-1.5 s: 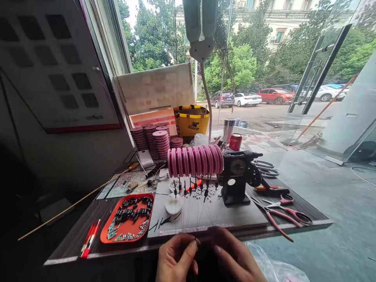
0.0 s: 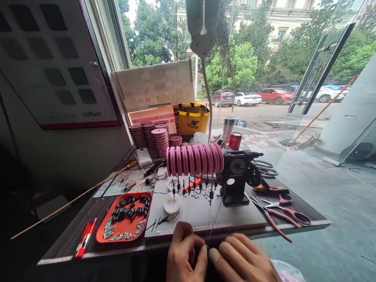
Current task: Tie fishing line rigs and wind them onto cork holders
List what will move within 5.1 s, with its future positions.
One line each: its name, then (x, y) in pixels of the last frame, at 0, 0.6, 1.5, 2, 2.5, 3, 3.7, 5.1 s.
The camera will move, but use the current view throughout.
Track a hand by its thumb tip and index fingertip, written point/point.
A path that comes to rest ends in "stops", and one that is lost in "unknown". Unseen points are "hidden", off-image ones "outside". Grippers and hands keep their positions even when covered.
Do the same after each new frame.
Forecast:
thin pink fishing line: (210, 237) (188, 223) (219, 239) (217, 238) (189, 225) (209, 231) (218, 240) (216, 239)
left hand: (208, 243)/(209, 252) (198, 234)/(202, 242) (216, 249)/(212, 248) (212, 245)/(215, 256) (194, 240)/(204, 237) (211, 242)/(209, 245) (216, 246)/(215, 242) (217, 246)/(215, 249)
right hand: (217, 253)/(212, 262) (198, 224)/(201, 235) (232, 264)/(224, 265) (223, 265)/(219, 274) (189, 222)/(187, 225) (209, 256)/(211, 265) (227, 261)/(219, 259) (219, 265)/(219, 276)

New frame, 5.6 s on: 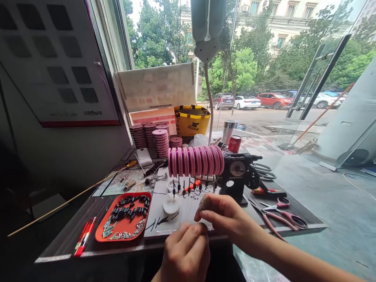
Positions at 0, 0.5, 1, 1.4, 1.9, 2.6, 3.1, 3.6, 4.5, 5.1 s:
thin pink fishing line: (200, 220) (214, 237) (210, 231) (212, 234) (198, 219) (213, 238) (204, 225) (211, 238) (209, 238) (197, 226)
left hand: (202, 236)/(213, 239) (210, 242)/(209, 241) (208, 249)/(209, 248) (214, 244)/(213, 248) (204, 240)/(218, 239) (211, 244)/(209, 242) (205, 246)/(215, 244) (207, 244)/(206, 240) (204, 242)/(204, 240) (199, 244)/(211, 245)
right hand: (197, 215)/(202, 221) (214, 262)/(207, 266) (202, 275)/outside (207, 268)/outside (200, 210)/(201, 219) (213, 265)/(209, 267) (197, 218)/(205, 225) (207, 260)/(209, 264) (206, 256)/(208, 262) (192, 221)/(202, 228)

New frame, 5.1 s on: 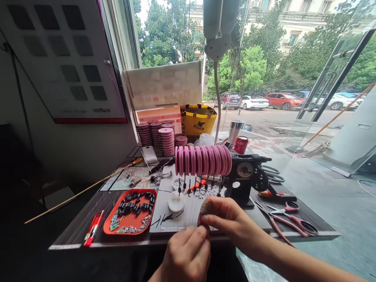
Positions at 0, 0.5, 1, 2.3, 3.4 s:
thin pink fishing line: (203, 224) (213, 237) (200, 222) (200, 226) (228, 238)
left hand: (205, 242)/(217, 244) (207, 242)/(206, 236) (198, 241)/(210, 236) (200, 239)/(209, 239) (228, 257)/(225, 259)
right hand: (199, 219)/(208, 226) (210, 255)/(209, 260) (198, 218)/(210, 226) (199, 226)/(206, 234) (226, 260)/(231, 273)

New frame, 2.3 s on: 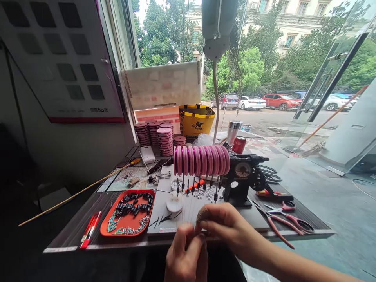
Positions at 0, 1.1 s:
thin pink fishing line: (198, 226) (226, 238)
left hand: (198, 240)/(208, 240) (226, 257)/(223, 260)
right hand: (197, 226)/(204, 234) (225, 260)/(230, 274)

